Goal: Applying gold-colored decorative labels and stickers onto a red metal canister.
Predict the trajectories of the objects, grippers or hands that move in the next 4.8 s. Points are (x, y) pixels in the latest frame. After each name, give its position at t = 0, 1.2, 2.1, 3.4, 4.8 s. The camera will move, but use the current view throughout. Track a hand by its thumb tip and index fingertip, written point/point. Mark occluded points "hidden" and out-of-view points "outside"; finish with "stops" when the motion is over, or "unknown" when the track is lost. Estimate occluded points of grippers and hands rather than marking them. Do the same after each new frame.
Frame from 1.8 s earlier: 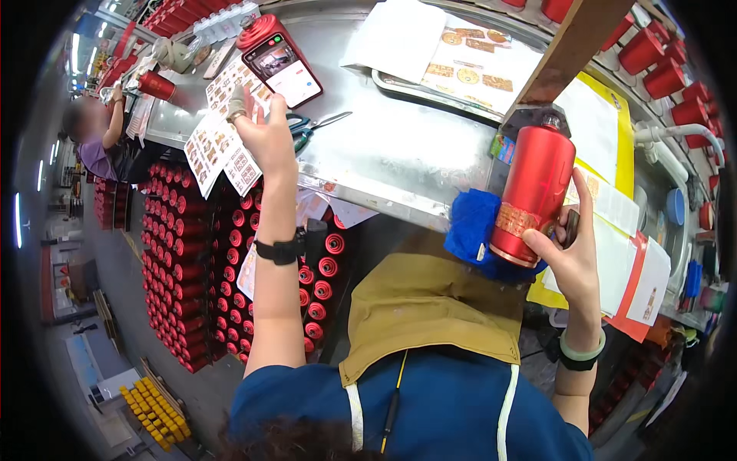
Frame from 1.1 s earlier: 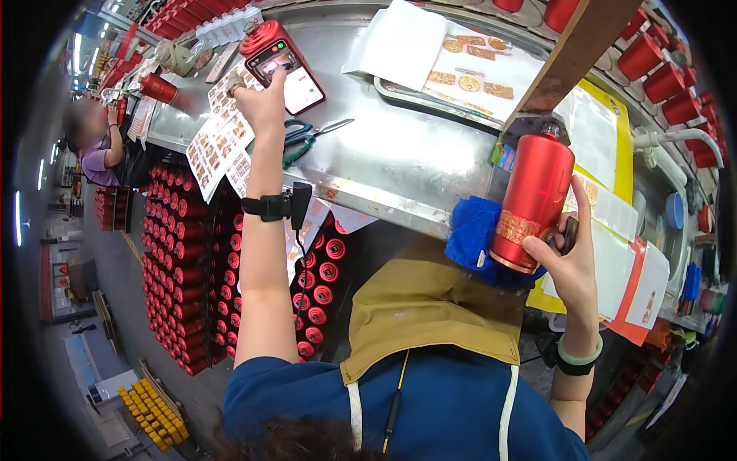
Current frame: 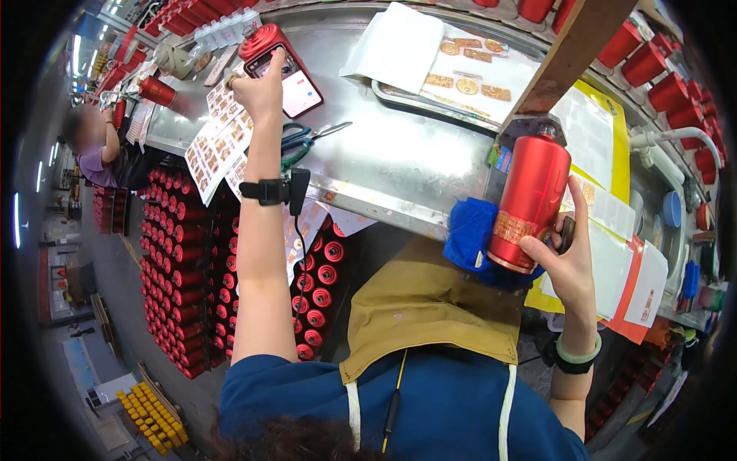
dark green scraper card: hidden (565, 231) (557, 218) (557, 217) (564, 218)
left hand: (277, 52)/(248, 67) (517, 235)/(514, 187) (515, 247)/(500, 177) (521, 249)/(503, 176) (517, 221)/(504, 176)

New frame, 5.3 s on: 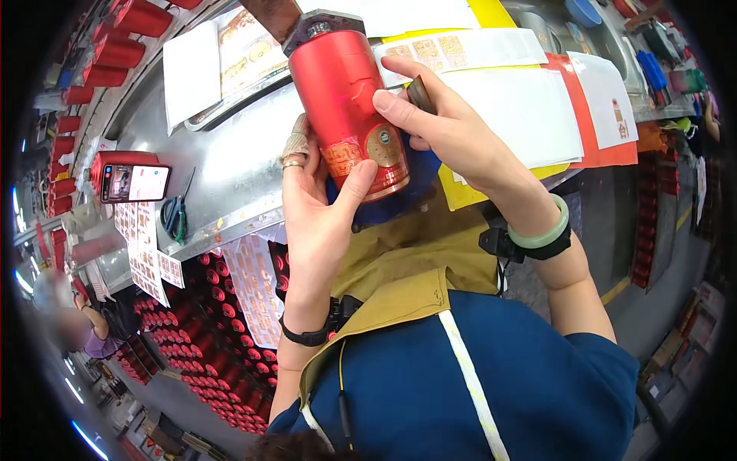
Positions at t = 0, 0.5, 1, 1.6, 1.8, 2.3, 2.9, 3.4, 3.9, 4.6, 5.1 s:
dark green scraper card: (420, 98) (410, 86) (341, 114) (383, 46) (418, 41) (445, 56) (447, 71) (438, 97) (460, 149) (440, 164) (441, 145)
left hand: (373, 163)/(316, 115) (389, 200)/(314, 124) (371, 185)/(308, 133) (382, 179)/(366, 133) (383, 184)/(338, 140) (377, 185)/(324, 143) (357, 191)/(355, 179) (394, 200)/(316, 143) (378, 161)/(329, 107) (383, 170)/(330, 99) (382, 165)/(334, 103)
right hand: (374, 99)/(385, 70) (388, 96)/(400, 46) (392, 117)/(358, 107) (404, 47)/(371, 24) (431, 39)/(409, 4) (455, 45)/(447, 5) (456, 67)/(451, 33) (452, 86)/(444, 47) (414, 150)/(421, 133) (396, 179)/(406, 160) (408, 157)/(415, 130)

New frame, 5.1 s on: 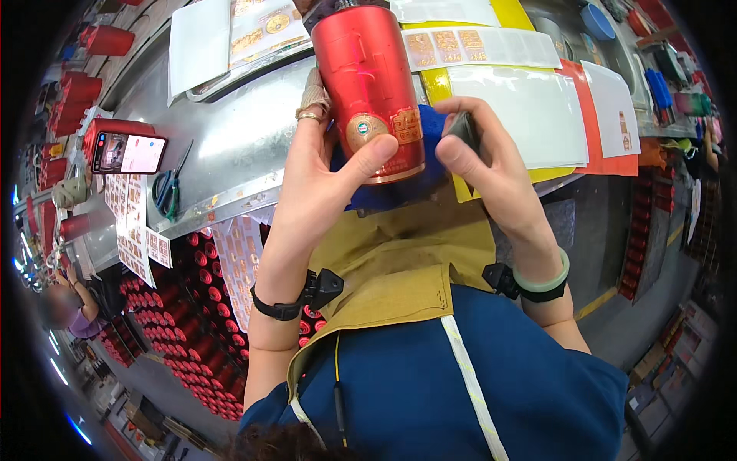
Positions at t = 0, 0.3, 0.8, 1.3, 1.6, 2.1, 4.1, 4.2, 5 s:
red metal canister: (368, 93) (369, 93) (371, 94) (372, 94) (371, 94) (372, 94) (386, 94) (385, 95) (381, 91)
dark green scraper card: (463, 134) (424, 140) (494, 126) (495, 111) (491, 108) (485, 103) (491, 77) (491, 79) (499, 88)
left hand: (404, 147)/(354, 80) (357, 123)/(342, 74) (385, 187)/(378, 162) (396, 170)/(362, 120) (385, 172)/(338, 120) (392, 173)/(364, 116) (405, 171)/(390, 125) (399, 172)/(377, 126) outside/(655, 390)
right hand: (430, 142)/(436, 117) (458, 143)/(444, 128) (498, 132)/(513, 104) (506, 119)/(522, 85) unknown

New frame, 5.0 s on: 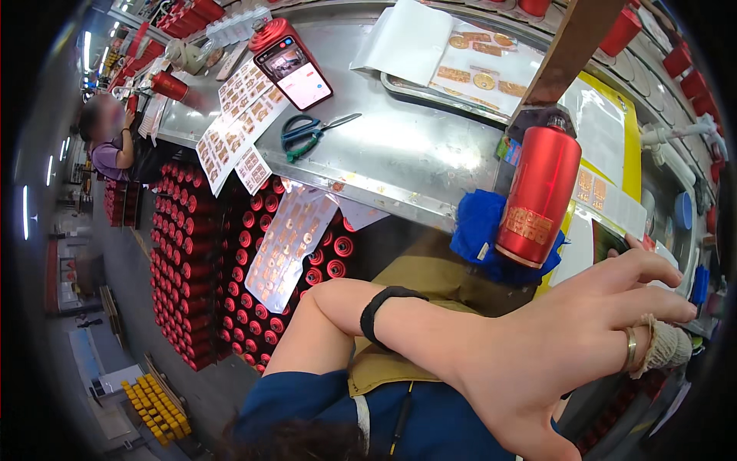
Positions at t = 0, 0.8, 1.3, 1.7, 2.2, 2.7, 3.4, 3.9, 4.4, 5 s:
dark green scraper card: (608, 242) (553, 212) (551, 219) (549, 225) (618, 218) (610, 227) (605, 226) (602, 228) (559, 236) (556, 213)
left hand: outside/(660, 377) (508, 267)/(508, 174) (516, 253)/(505, 186) (513, 252)/(511, 183) (509, 252)/(531, 204) (526, 255)/(551, 231) (525, 245)/(562, 223) (509, 256)/(516, 206) (508, 250)/(511, 187) (518, 255)/(519, 187)
right hand: (607, 248)/(621, 230) (564, 232)/(566, 213) (545, 260)/(537, 248) (565, 234)/(565, 221) (619, 219)/(632, 207) (617, 229)/(626, 214) (611, 227)/(620, 211) (607, 229)/(617, 214) (565, 241)/(572, 219) (565, 243)/(564, 229)

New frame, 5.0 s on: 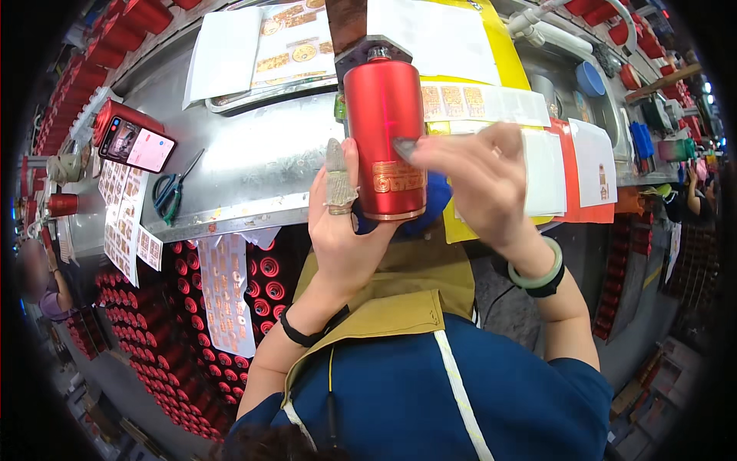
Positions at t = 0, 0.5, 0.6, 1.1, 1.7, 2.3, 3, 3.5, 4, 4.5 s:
dark green scraper card: (405, 149) (396, 134) (393, 131) (439, 166) (435, 170) (454, 152) (395, 126) (401, 159) (406, 189) (480, 170)
left hand: (400, 206)/(354, 143) (404, 203)/(358, 146) (407, 205)/(354, 145) (394, 204)/(348, 131) (378, 190)/(351, 130) (391, 213)/(390, 182) (390, 208)/(369, 179) (387, 206)/(349, 155) (379, 213)/(355, 159) (386, 211)/(360, 160)
right hand: (435, 174)/(421, 162) (410, 194)/(389, 176) (419, 168)/(400, 147) (446, 153)/(445, 129) (441, 158)/(439, 135) (464, 139)/(465, 116) (428, 152)/(409, 132) (407, 206)/(392, 201) (440, 206)/(421, 197) (482, 168)/(500, 145)

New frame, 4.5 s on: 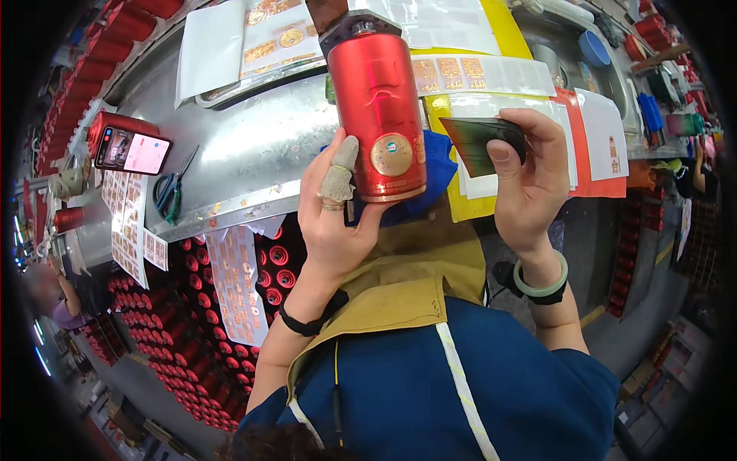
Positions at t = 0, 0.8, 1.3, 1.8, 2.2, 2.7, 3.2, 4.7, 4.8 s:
dark green scraper card: (481, 143) (465, 159) (421, 120) (506, 131) (534, 157) hidden hidden (434, 63) (434, 60)
gold Chinese character decal: (614, 156) (614, 156) (614, 156) (614, 156) (614, 156) (598, 137) (584, 99) (380, 89) (379, 88)
left hand: (387, 192)/(353, 141) (404, 195)/(389, 136) (397, 190)/(341, 125) (397, 196)/(342, 125) (385, 190)/(347, 123) (387, 189)/(352, 124) (382, 191)/(354, 127) (389, 120)/(344, 76) (392, 119)/(348, 75)
right hand: (484, 141)/(501, 115) (474, 145)/(472, 126) (439, 125)/(424, 99) (494, 140)/(504, 108) (514, 144)/(519, 140) (602, 158)/(595, 132) (580, 102)/(580, 97) (387, 68)/(392, 65) (387, 65)/(390, 63)

